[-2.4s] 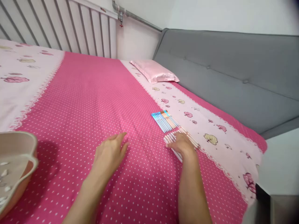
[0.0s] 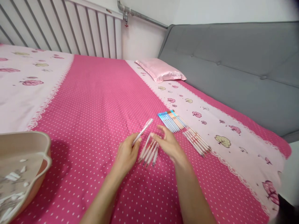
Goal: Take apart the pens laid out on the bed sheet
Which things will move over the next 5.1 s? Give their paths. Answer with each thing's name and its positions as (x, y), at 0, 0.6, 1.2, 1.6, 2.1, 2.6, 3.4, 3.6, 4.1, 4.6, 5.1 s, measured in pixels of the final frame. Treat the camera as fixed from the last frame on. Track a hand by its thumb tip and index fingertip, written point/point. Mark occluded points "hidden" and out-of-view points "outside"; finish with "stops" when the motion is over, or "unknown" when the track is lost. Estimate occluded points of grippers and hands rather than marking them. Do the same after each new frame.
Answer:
pale pink pen: (143, 131) (147, 133) (145, 131) (144, 130) (145, 130) (144, 131) (144, 131) (147, 129) (150, 127) (139, 138) (133, 137)
pale pink pen: (145, 146) (145, 146) (145, 146) (145, 146) (145, 146) (145, 146) (145, 146) (145, 146) (145, 146) (145, 146) (139, 150)
translucent pink pen grip: hidden hidden hidden hidden hidden hidden hidden (132, 133) (126, 137) (124, 136) (122, 135)
left hand: (141, 138)/(143, 135) (144, 139)/(143, 141) (138, 140)/(133, 133) (129, 132)/(130, 147) (135, 136)/(135, 136) (136, 137)/(131, 132) (138, 140)/(134, 134) (128, 132)/(128, 143) (129, 135)/(124, 143) unknown
right hand: (151, 134)/(155, 126) (145, 130)/(146, 133) (145, 130)/(147, 125) (145, 130)/(147, 126) (146, 129)/(148, 126) (145, 130)/(146, 127) (146, 130)/(148, 127) (148, 129)/(151, 126) (147, 127)/(145, 131) (137, 138)/(139, 146) (142, 140)/(140, 139)

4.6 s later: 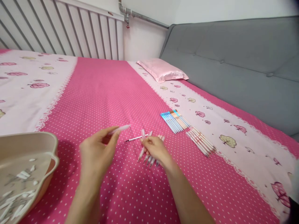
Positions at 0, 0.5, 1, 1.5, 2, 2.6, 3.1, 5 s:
pale pink pen: (143, 138) (137, 143) stops
pale pink pen: (142, 152) (143, 150) (150, 134) (155, 131) (150, 131) (149, 130) (151, 129) (149, 136)
right hand: (141, 138)/(143, 146) (145, 140)/(143, 139) (148, 132)/(152, 132) (155, 126)/(156, 126) (154, 126)/(153, 123) (154, 127)/(155, 124) (154, 127)/(156, 124) (141, 139)/(143, 140)

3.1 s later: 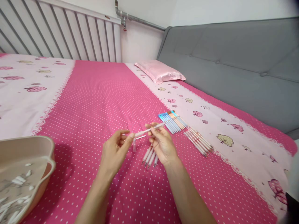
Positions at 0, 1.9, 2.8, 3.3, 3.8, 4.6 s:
pale pink pen: (148, 131) (146, 138) (146, 137) hidden hidden hidden
pale pink pen: (147, 154) (147, 154) (147, 154) (147, 154) (149, 150) (151, 133)
white pen refill: hidden (136, 140) (125, 153) (123, 146) (124, 145) hidden
left hand: (133, 136)/(131, 137) (119, 138)/(119, 138) (126, 141)/(120, 138) (128, 146)/(120, 137) (129, 143)/(122, 135) (145, 145)/(143, 140)
right hand: (151, 128)/(153, 125) (138, 140)/(141, 141) (142, 137)/(141, 144) (153, 139)/(157, 142) (150, 144)/(156, 142) (152, 129)/(153, 132)

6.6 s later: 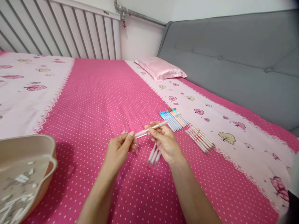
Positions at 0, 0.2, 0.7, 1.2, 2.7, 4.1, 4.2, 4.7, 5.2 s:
pale pink pen: (152, 153) (152, 153) (152, 153) (152, 153) (152, 153) (150, 131) (150, 131) (149, 130) (152, 128)
left hand: (135, 133)/(137, 144) (135, 134)/(134, 141) (132, 131)/(133, 149) (138, 136)/(136, 135) (117, 138)/(119, 143) (143, 141)/(140, 140) (144, 141)/(142, 141) (146, 141)/(139, 137) (140, 136)/(137, 138)

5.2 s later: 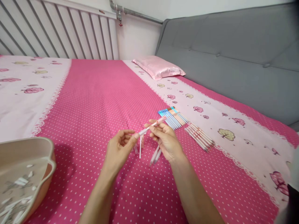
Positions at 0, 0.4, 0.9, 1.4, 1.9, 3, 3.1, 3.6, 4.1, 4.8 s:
pale pink pen: (150, 128) (147, 129) (148, 128) (146, 129) (159, 123) (149, 126) (152, 125) (144, 129) (143, 132) (143, 132)
pale pink pen: (155, 154) (155, 154) (155, 154) (155, 154) (155, 154) (155, 154) (155, 154) (155, 154) (157, 150) (157, 131)
translucent pink pen grip: hidden hidden hidden hidden (130, 133) (117, 135) (108, 134) (113, 137) (111, 139) (110, 137)
left hand: (138, 135)/(136, 137) (132, 132)/(135, 148) (137, 135)/(136, 141) (142, 140)/(135, 134) (127, 132)/(128, 143) (121, 136)/(117, 135) (113, 135)/(109, 133) (118, 137)/(116, 133) (121, 135)/(118, 133) (153, 146)/(145, 137)
right hand: (150, 127)/(150, 122) (148, 128)/(149, 123) (149, 127)/(149, 122) (148, 127)/(150, 123) (156, 121)/(156, 121) (144, 128)/(141, 129) (147, 126)/(145, 129) (145, 131)/(144, 135) (162, 138)/(167, 146) (156, 122)/(158, 131)

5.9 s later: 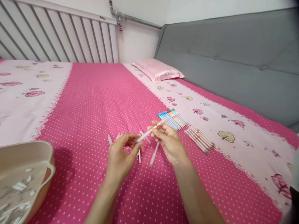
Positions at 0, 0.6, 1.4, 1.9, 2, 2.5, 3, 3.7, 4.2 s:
pale pink pen: (151, 131) (149, 130) (149, 130) (149, 130) (150, 129) (154, 128) (154, 128) (141, 141) hidden
pale pink pen: (154, 155) (154, 155) (154, 155) (154, 155) (154, 155) (154, 155) (154, 155) (154, 153) (158, 134)
left hand: (144, 142)/(138, 135) (140, 140)/(137, 138) (133, 135)/(137, 149) (138, 139)/(137, 140) (133, 136)/(133, 146) (128, 135)/(128, 148) (117, 137)/(114, 134) (123, 138)/(121, 139) (146, 145)/(141, 140)
right hand: (152, 129)/(153, 122) (152, 129)/(153, 124) (149, 130)/(151, 125) (149, 130)/(151, 125) (152, 128)/(153, 124) (150, 128)/(146, 129) (149, 128)/(147, 129) (153, 141)/(158, 149) (156, 131)/(158, 139)

